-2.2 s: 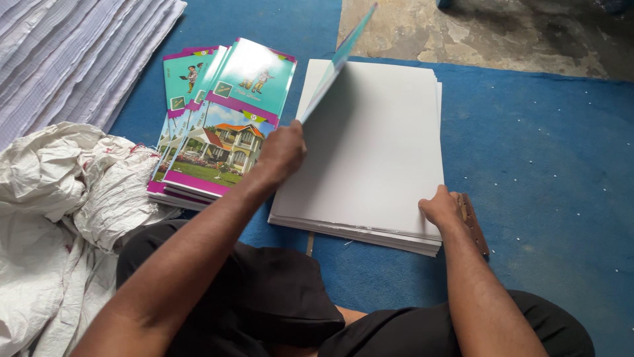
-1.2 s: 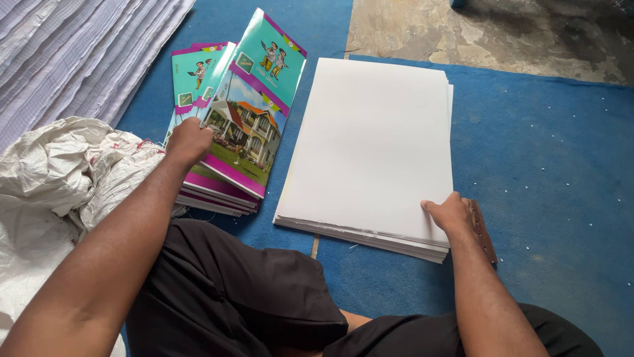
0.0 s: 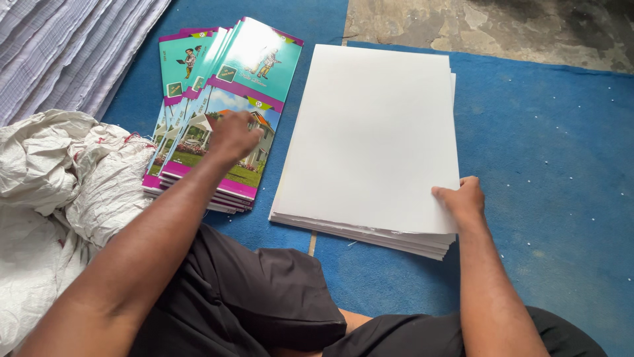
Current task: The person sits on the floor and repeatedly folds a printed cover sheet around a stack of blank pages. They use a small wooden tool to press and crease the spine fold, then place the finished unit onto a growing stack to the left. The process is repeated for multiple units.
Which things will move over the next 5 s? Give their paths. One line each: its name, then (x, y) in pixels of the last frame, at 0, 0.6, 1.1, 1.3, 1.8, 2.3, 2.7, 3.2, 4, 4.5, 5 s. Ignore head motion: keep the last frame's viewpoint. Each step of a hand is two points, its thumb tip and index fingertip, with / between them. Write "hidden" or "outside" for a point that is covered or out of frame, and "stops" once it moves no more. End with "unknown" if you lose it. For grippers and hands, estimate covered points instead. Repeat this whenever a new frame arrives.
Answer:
printed notebook cover sheet: (371, 136) (379, 134) (388, 138) (395, 137) (406, 140) (399, 136) (397, 138) (399, 132) (384, 121) (382, 119) (381, 124)
left hand: (260, 132)/(251, 121) (301, 156)/(295, 164) (309, 174)/(301, 167) (314, 171)/(306, 156) (328, 176)/(321, 152) (337, 177)/(326, 153) (335, 178)/(328, 165) (353, 159)/(348, 168) (347, 153)/(348, 159) (341, 150)/(330, 152) (337, 157)/(326, 147)
right hand: (434, 190)/(456, 184) (456, 182)/(465, 177) (464, 190)/(472, 175) (480, 176)/(484, 171) (487, 157)/(490, 148) (438, 143)/(473, 123) (407, 147)/(434, 122) (382, 156)/(388, 129) (377, 133)/(388, 112) (373, 132)/(394, 108) (368, 140)/(389, 114)

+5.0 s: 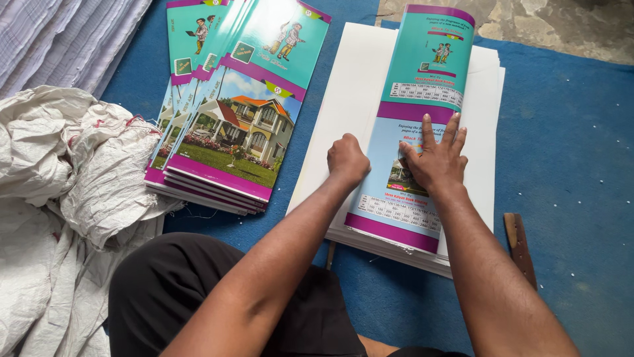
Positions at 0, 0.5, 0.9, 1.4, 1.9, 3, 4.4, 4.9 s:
flat brown wooden creasing tool: (520, 251) (520, 251) (520, 251) (520, 251) (520, 251) hidden (442, 165) (434, 161)
left hand: (364, 163)/(352, 150) (355, 156)/(352, 149) (356, 156)/(352, 149) (373, 161)/(374, 153) (383, 173)/(395, 135) (397, 179)/(395, 135) (394, 184)/(397, 136) (395, 185)/(397, 136)
right hand: (401, 146)/(427, 117) (397, 146)/(422, 117) (394, 146)/(420, 118) (394, 146)/(418, 118) (402, 140)/(422, 106) (447, 148)/(450, 135) (451, 173)/(439, 151) (440, 169)/(431, 151)

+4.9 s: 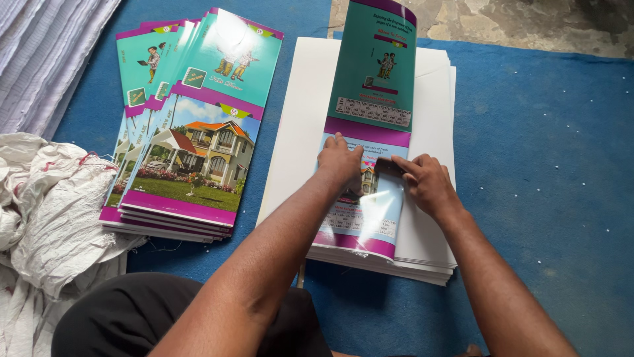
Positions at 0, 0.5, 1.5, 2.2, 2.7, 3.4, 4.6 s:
flat brown wooden creasing tool: (398, 171) (393, 139) (391, 95) (397, 74) (401, 54) (401, 52) (406, 126)
left hand: (360, 198)/(359, 148) (361, 199)/(363, 138) (356, 199)/(362, 144) (345, 202)/(360, 144) (343, 200)/(360, 142) (350, 191)/(360, 142) (358, 197)/(364, 143)
right hand: (403, 179)/(393, 161) (407, 152)/(397, 137) (411, 118)/(403, 101) (413, 100)/(412, 85) (418, 81)/(422, 66) (415, 80)/(419, 64) (407, 141)/(403, 124)

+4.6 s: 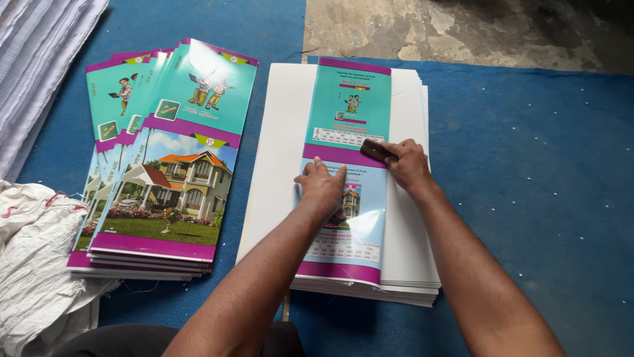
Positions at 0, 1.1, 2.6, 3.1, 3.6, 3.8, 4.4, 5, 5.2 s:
flat brown wooden creasing tool: (380, 154) (379, 166) (380, 216) (378, 245) (383, 265) (387, 272) (440, 235) (494, 245) (496, 248)
left hand: (342, 220)/(345, 164) (347, 218)/(343, 163) (348, 218)/(344, 163) (348, 218)/(344, 165) (348, 215)/(342, 166) (349, 214)/(343, 170) (349, 212)/(345, 179) (346, 215)/(343, 181) (340, 210)/(343, 190)
right hand: (388, 160)/(383, 143) (386, 173)/(384, 157) (387, 218)/(376, 208) (389, 244)/(376, 234) (393, 261)/(377, 253) (397, 267)/(382, 260) (434, 232)/(426, 216) (487, 234)/(493, 218) (448, 214)/(462, 202)

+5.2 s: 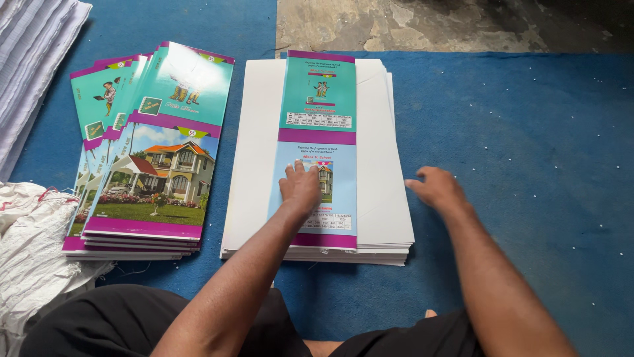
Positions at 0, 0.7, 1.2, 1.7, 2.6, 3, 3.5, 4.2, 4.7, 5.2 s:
printed notebook cover sheet: (317, 143) (317, 144) (304, 140) (291, 123) (194, 113) (175, 131) (175, 140) stops
printed notebook cover sheet: (376, 152) (376, 152) (376, 152) (376, 152) (376, 152) (376, 152) (376, 152) (316, 155) (322, 154) (332, 156)
left hand: (312, 186)/(314, 169) (358, 208)/(334, 169) (327, 187)/(323, 166) (288, 164)/(288, 164) (142, 136)/(153, 136) (113, 166)/(112, 154) (109, 185)/(95, 177) (205, 165)/(202, 160) (249, 178)/(249, 179) (264, 183)/(254, 172)
right hand: (407, 183)/(421, 173) (374, 198)/(394, 191) (376, 196)/(398, 188) (374, 196)/(395, 190) (378, 198)/(399, 190) (378, 199)/(399, 190) (379, 200)/(407, 188) (402, 176)/(410, 169) (410, 177)/(417, 170) (420, 169)/(422, 162)

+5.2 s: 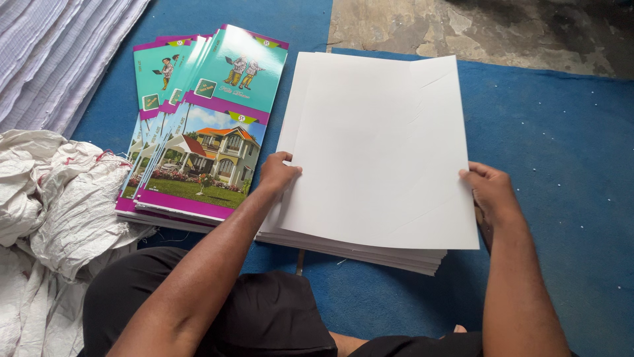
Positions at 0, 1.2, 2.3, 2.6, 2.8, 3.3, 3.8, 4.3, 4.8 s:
printed notebook cover sheet: (379, 149) (382, 149) (367, 128) (364, 125) (362, 124) (360, 130) (359, 134) stops
left hand: (300, 170)/(291, 158) (317, 175)/(328, 164) (339, 154)/(338, 161) (334, 154)/(336, 160) (331, 153)/(332, 158) (324, 162)/(309, 161) (319, 166)/(305, 156) (306, 160)/(304, 154) (309, 161)/(310, 147)
right hand: (463, 174)/(464, 167) (399, 150)/(422, 137) (346, 170)/(348, 154) (365, 134)/(376, 115) (365, 129)/(388, 102) (354, 142)/(376, 113) (351, 144)/(373, 116) stops

